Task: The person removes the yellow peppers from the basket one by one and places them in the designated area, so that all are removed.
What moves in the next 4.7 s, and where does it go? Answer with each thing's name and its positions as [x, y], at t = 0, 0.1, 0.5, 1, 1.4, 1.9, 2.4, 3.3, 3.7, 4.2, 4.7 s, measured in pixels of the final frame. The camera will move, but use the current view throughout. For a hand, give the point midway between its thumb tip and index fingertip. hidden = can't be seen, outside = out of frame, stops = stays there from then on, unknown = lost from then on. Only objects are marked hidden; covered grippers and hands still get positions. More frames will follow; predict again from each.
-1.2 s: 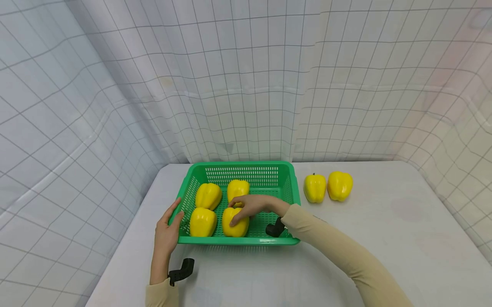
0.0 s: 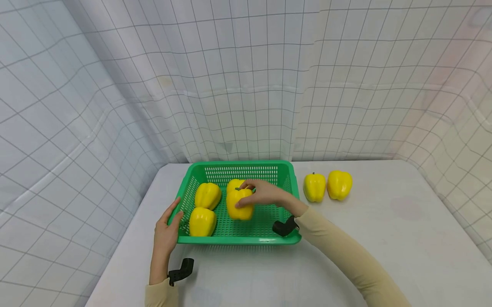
yellow bell pepper: [241, 204] [241, 201] [252, 197] [270, 190] [293, 185] [320, 182] [343, 179] [365, 176] [368, 176] [368, 180] [365, 184]
right hand: [230, 198] [232, 196] [241, 190] [259, 182] [283, 174] [312, 170] [337, 169] [362, 167] [367, 167] [367, 172] [365, 175]

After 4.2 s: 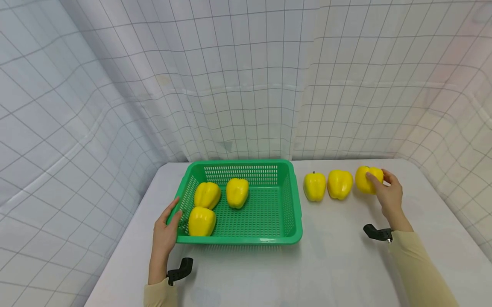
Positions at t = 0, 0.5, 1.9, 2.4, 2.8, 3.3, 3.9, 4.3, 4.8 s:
right hand: [368, 171] [366, 175] [369, 177] [373, 175] [359, 166] [319, 170] [276, 183] [248, 187] [234, 187]

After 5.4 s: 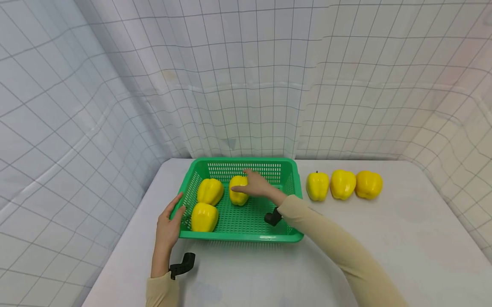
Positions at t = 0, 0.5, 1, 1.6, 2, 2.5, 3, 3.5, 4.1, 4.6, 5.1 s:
yellow bell pepper: [239, 190] [239, 190] [238, 191] [243, 198] [246, 205] [245, 200] [245, 191] [254, 185] [274, 180] [298, 181] [319, 190]
right hand: [231, 179] [227, 180] [228, 185] [232, 193] [234, 200] [233, 195] [236, 185] [245, 178] [266, 172] [291, 171] [313, 181]

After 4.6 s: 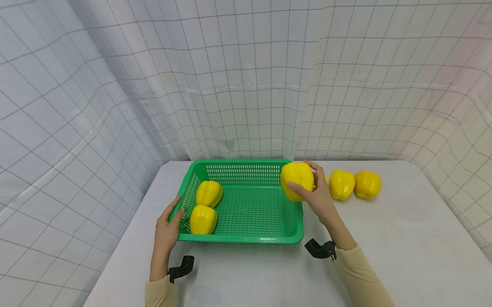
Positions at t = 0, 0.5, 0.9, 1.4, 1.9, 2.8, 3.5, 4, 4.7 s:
yellow bell pepper: [297, 182] [318, 191] [322, 201] [323, 213] stops
right hand: [290, 172] [312, 182] [316, 193] [315, 204] [314, 208] [316, 207] [314, 196] [289, 180] [241, 187]

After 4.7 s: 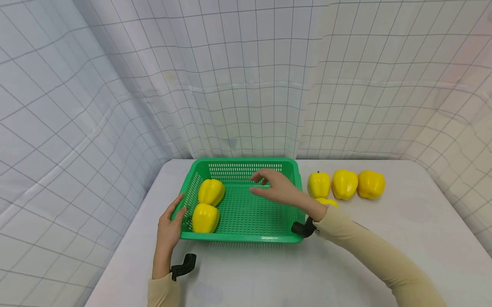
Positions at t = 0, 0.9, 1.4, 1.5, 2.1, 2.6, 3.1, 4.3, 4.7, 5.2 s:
yellow bell pepper: [206, 218] [206, 218] [205, 219] [206, 219] [207, 222] [209, 222] [211, 222] [217, 222] [221, 220] [226, 209]
right hand: [243, 186] [206, 205] [200, 213] [201, 212] [201, 215] [202, 215] [205, 212] [213, 216] [213, 212] [216, 200]

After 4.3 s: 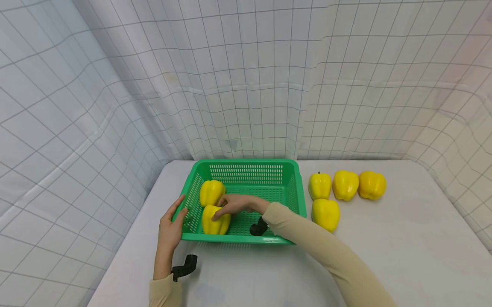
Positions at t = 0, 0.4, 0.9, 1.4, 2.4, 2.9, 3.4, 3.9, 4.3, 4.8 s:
yellow bell pepper: [216, 220] [220, 218] [225, 207] [231, 193] [268, 182] [306, 184] [337, 191] [350, 199] [355, 203] [354, 211]
right hand: [213, 214] [213, 210] [216, 198] [223, 182] [260, 169] [299, 170] [331, 178] [346, 187] [351, 190] [350, 199]

